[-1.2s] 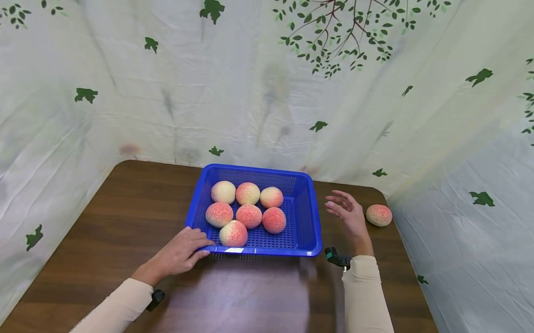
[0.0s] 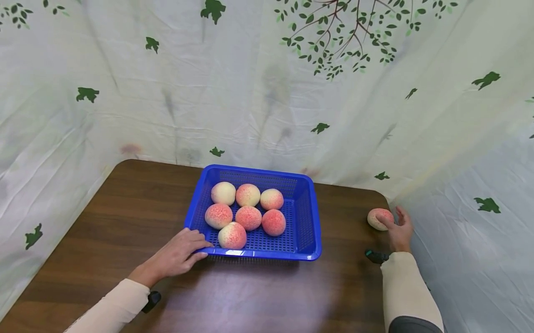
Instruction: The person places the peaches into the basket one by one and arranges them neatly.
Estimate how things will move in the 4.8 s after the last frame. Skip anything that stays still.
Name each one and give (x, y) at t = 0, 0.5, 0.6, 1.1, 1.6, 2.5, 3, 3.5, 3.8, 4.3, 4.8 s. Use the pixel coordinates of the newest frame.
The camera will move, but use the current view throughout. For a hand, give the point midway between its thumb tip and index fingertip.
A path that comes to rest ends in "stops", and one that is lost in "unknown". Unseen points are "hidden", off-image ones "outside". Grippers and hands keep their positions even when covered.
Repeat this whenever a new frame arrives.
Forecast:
pink and cream peach: (380, 219) (377, 220) (377, 220) (374, 223) (371, 225) (358, 217) (340, 216) (313, 221) (300, 225) (282, 236) (278, 238)
right hand: (380, 210) (372, 215) (371, 216) (365, 218) (365, 217) (350, 210) (332, 207) (304, 213) (290, 218) (269, 228) (265, 230)

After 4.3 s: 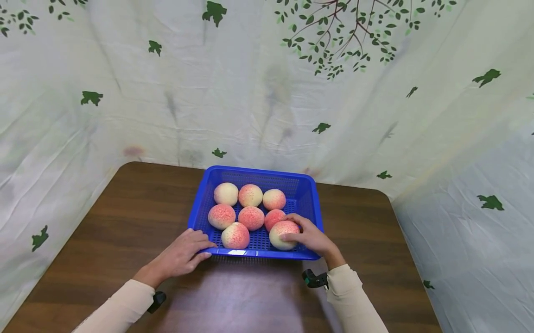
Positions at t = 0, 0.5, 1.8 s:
right hand: (272, 228) (268, 230) (273, 239)

